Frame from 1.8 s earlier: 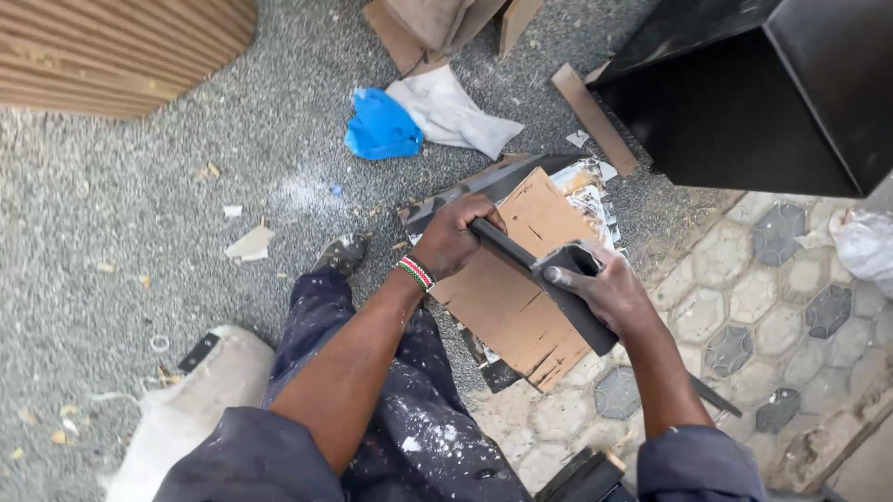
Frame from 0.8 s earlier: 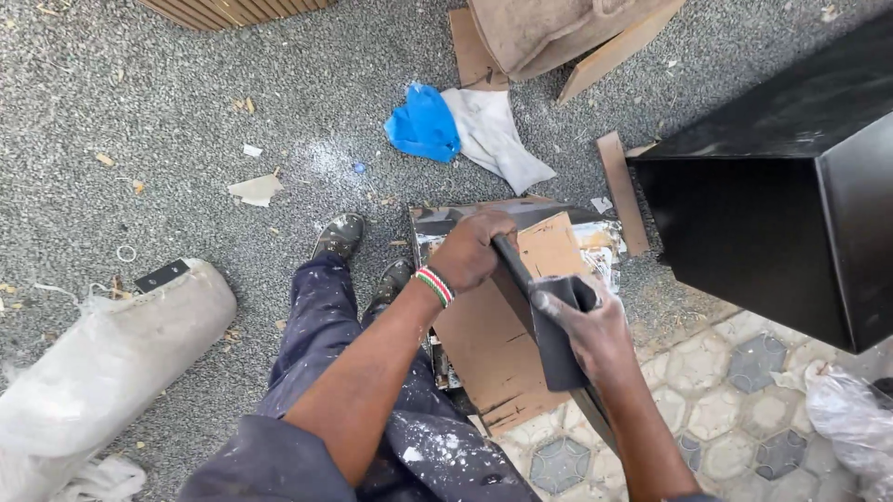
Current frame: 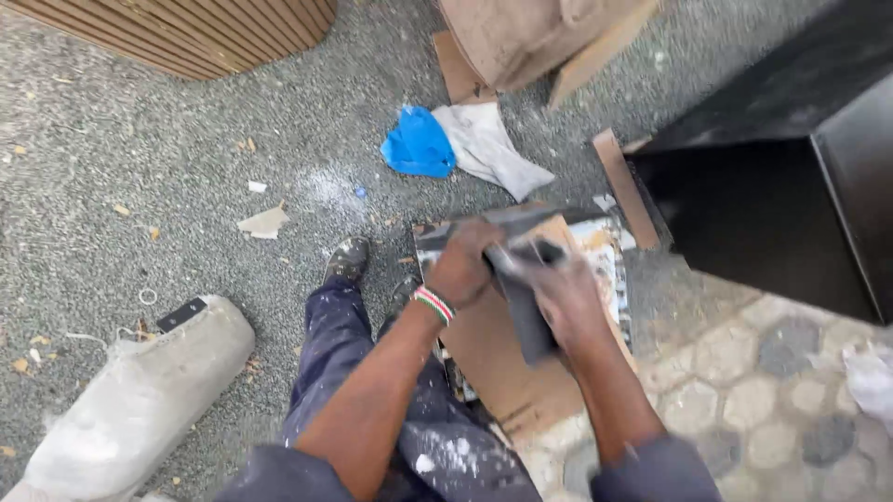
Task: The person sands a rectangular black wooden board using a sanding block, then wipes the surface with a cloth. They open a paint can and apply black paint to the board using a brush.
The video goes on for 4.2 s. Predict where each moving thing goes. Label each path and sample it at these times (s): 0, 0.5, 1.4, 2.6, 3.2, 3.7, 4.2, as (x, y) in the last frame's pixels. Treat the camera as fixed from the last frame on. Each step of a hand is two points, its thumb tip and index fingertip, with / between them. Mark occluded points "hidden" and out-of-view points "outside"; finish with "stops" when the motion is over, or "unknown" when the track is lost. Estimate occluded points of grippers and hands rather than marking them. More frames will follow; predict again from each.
black rectangular wooden board: (537, 328) (527, 336) (595, 387) (531, 312) (568, 328) (578, 332) (547, 314)
dark folded sandpaper: (527, 304) (524, 309) (494, 288) (466, 488) (588, 454) (590, 447) (713, 418)
left hand: (489, 259)/(507, 258) (487, 252)/(504, 247) (468, 243)/(489, 253) (464, 278)/(430, 230) (625, 386)/(652, 354) (639, 340)/(661, 298) (538, 296)/(530, 250)
right hand: (497, 274)/(509, 267) (492, 262)/(512, 257) (490, 265)/(519, 267) (486, 488)/(488, 475) (599, 456)/(585, 459) (599, 449)/(592, 446) (666, 395)/(679, 387)

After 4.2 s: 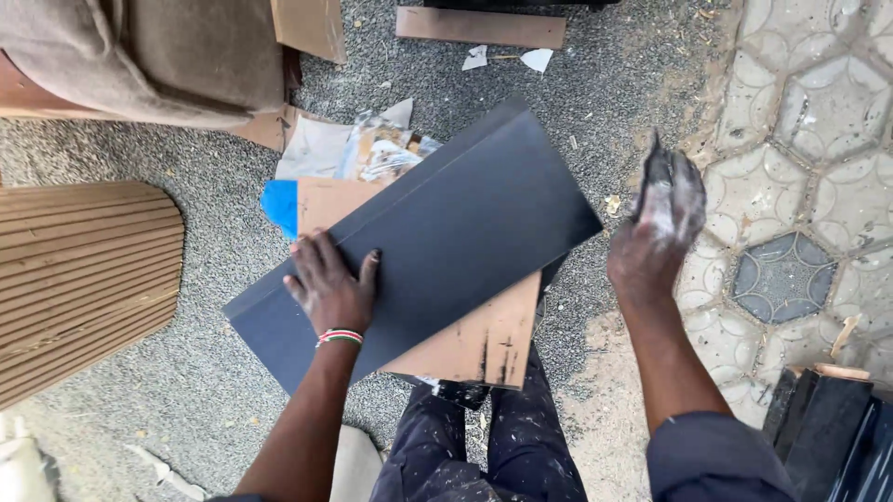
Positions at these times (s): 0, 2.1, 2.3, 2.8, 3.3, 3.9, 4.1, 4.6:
black rectangular wooden board: (416, 254) (411, 303) (411, 296) (460, 273) (410, 298) (445, 302) (473, 305) (603, 245)
dark folded sandpaper: (656, 174) (375, 361) (568, 214) (387, 311) (379, 360) (476, 287) (604, 212) (678, 240)
left hand: (377, 254)/(325, 230) (354, 266)/(344, 235) (348, 281)/(344, 263) (298, 300)/(299, 307) (312, 294)/(290, 291) (403, 254)/(395, 251) (490, 225)/(461, 207) (629, 160)/(596, 122)
right hand: (577, 209)/(580, 187) (316, 394)/(329, 393) (539, 253)/(546, 240) (383, 334)/(375, 311) (363, 389)/(352, 366) (451, 323)/(464, 292) (565, 238)/(605, 180) (669, 260)/(683, 241)

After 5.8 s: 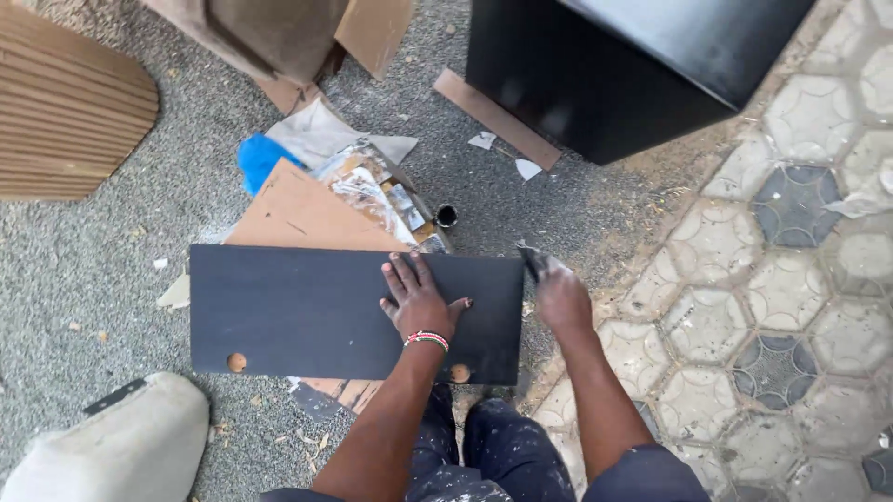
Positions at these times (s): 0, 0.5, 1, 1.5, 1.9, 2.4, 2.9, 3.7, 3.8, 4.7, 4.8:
black rectangular wooden board: (354, 314) (443, 314) hidden hidden hidden hidden hidden hidden hidden hidden hidden
dark folded sandpaper: (534, 265) (743, 302) outside outside outside outside outside outside outside outside outside
left hand: (469, 304)/(415, 254) (744, 275)/(706, 249) outside outside outside outside outside outside outside outside outside
right hand: (545, 284)/(545, 278) (752, 286)/(748, 278) outside outside outside outside outside outside outside outside outside

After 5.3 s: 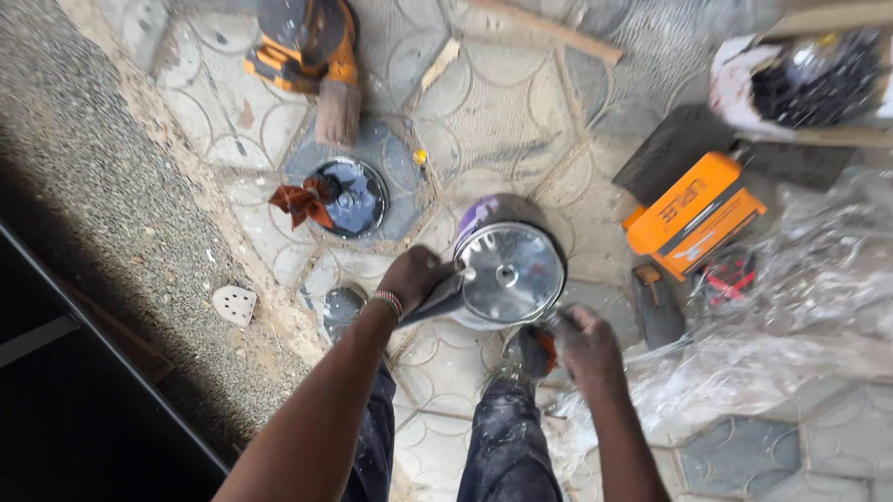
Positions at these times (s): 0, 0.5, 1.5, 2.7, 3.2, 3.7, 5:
dark folded sandpaper: (435, 300) (460, 287) (457, 276) (461, 162) (396, 208) outside outside
orange cloth pad with black tip: (537, 350) (590, 316) (496, 47) (516, 55) outside (351, 419) outside
round metal paint can lid: (509, 273) (518, 273) (426, 199) (418, 88) (349, 130) (352, 460) outside
purple paint can with black stains: (505, 251) (505, 251) (400, 185) (402, 83) (337, 121) (343, 431) outside
light purple paint can with silver lid: hidden outside outside outside outside (311, 249) outside
left hand: (459, 265)/(434, 278) (473, 261)/(471, 230) (448, 226)/(466, 197) (409, 95)/(420, 96) (319, 144)/(361, 148) outside outside
right hand: (551, 313)/(551, 332) (596, 270)/(594, 277) outside (513, 25)/(510, 2) outside (316, 314)/(352, 295) outside

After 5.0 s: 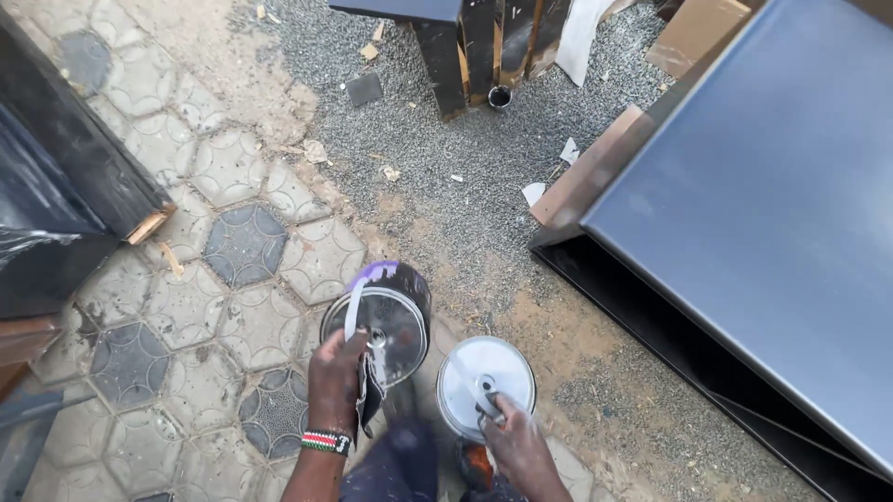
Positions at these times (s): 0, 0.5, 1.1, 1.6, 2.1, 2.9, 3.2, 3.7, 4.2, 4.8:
black rectangular wooden board: (391, 7) (391, 7) (391, 7) (391, 7) (391, 7) (391, 7) (391, 7) (416, 6) (424, 19) outside
dark folded sandpaper: (368, 393) (334, 216) (412, 110) (471, 121) (480, 105) outside outside outside outside outside
orange cloth pad with black tip: (476, 462) (446, 257) (432, 196) (438, 227) (446, 208) outside outside outside outside outside
round metal paint can lid: (377, 337) (359, 186) (438, 109) (495, 129) (518, 139) stops
purple paint can with black stains: (378, 321) (366, 178) (451, 103) (503, 128) (516, 139) stops
light purple paint can with silver lid: (486, 389) (473, 211) (507, 131) stops
left hand: (368, 328)/(374, 338) (358, 174)/(356, 181) (446, 96)/(450, 107) (502, 112)/(504, 126) (520, 79)/(513, 93) outside outside outside outside outside
right hand: (482, 415)/(480, 408) (461, 228)/(468, 236) (455, 192)/(452, 190) (458, 215)/(457, 213) (480, 196)/(476, 194) outside outside outside outside outside

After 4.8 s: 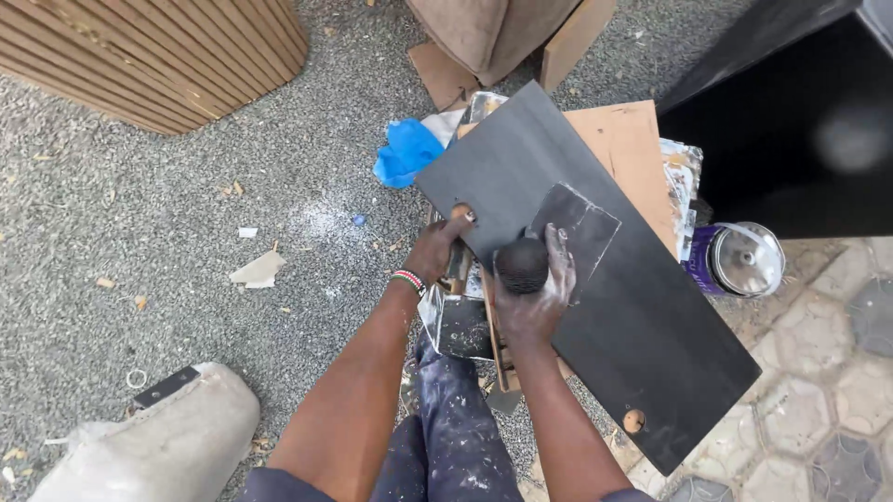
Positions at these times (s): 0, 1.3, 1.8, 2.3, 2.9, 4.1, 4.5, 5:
black rectangular wooden board: (593, 272) (562, 266) (592, 275) (608, 231) (559, 221) (609, 230) (613, 226) (541, 220)
dark folded sandpaper: (572, 244) (669, 264) (645, 207) stops
orange cloth pad with black tip: (520, 266) (740, 279) (694, 322) (757, 219) (824, 343) (755, 305) (800, 312) (782, 356)
left hand: (477, 208)/(471, 224) (673, 284)/(672, 265) (692, 259)/(688, 246) (684, 243)/(678, 201) (744, 331)/(765, 285) (445, 92)/(395, 76) (639, 228)/(636, 164) (659, 254)/(649, 198)
right hand: (498, 260)/(533, 231) (769, 278)/(727, 278) (684, 330)/(686, 343) (747, 237)/(741, 248) (835, 327)/(814, 304) (738, 282)/(735, 264) (802, 285)/(784, 275) (807, 345)/(777, 319)

